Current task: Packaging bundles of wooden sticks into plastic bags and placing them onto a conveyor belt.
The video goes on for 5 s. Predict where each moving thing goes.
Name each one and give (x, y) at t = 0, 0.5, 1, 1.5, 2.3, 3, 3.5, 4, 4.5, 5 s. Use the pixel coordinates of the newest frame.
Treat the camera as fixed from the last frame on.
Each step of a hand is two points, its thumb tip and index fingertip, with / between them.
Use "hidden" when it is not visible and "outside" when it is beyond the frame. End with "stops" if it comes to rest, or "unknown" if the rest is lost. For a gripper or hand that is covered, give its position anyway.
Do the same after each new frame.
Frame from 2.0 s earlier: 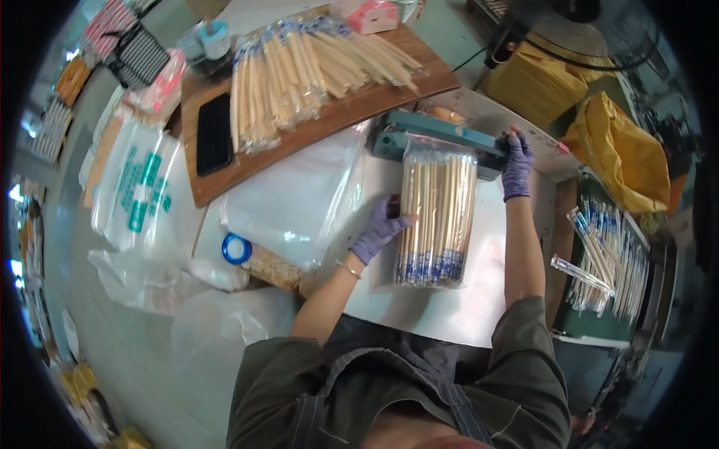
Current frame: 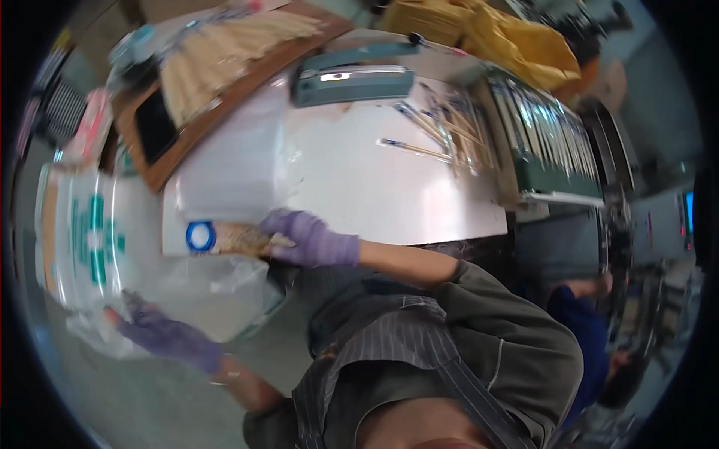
bundle of wrapped chopsticks: (449, 132) (449, 132) (463, 136) (426, 146) (407, 116) (411, 267) (388, 275) (384, 274) (372, 288) (377, 286)
clear plastic bag: (236, 163) (236, 163) (236, 163) (236, 163) (236, 163) (236, 163) (240, 165) (280, 182) (299, 176) (306, 179)
left hand: (158, 310)/(140, 291) (434, 145)/(416, 120) (447, 138)/(437, 116) (425, 125)/(385, 112) (413, 170)/(410, 115) (408, 221)/(410, 205) (248, 180)/(242, 176) (295, 213)/(291, 207) (326, 231)/(311, 195) (346, 258)/(349, 234)
right hand: (278, 245)/(275, 233) (532, 140)/(537, 138) (510, 124)/(514, 124) (459, 107)/(459, 113) (460, 148)/(471, 85) (398, 207)/(377, 179) (359, 218)/(355, 223) (354, 212)/(348, 221) (345, 230)/(337, 235) (340, 220)/(320, 218)

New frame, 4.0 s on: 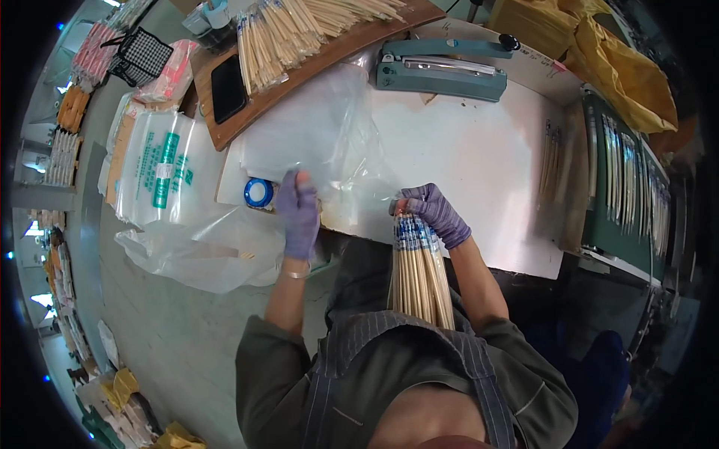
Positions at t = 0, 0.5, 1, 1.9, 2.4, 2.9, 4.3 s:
bundle of wrapped chopsticks: (420, 272) (404, 281) (411, 281) (422, 277) (427, 274) (424, 272) (422, 172)
clear plastic bag: (343, 157) (361, 155) (368, 160) (332, 150) (341, 144) (352, 165) (432, 159)
left hand: (347, 190)/(347, 183) (374, 214)/(369, 177) (386, 245)/(396, 223) (360, 212)/(362, 186) (382, 184)/(380, 186) (330, 206)/(329, 203) (403, 224)/(433, 189)
right hand: (405, 204)/(399, 211) (390, 220)/(382, 221) (389, 208)/(372, 200) (412, 216)/(398, 215) (416, 208)/(409, 213) (406, 203)/(402, 210) (635, 194)/(635, 197)

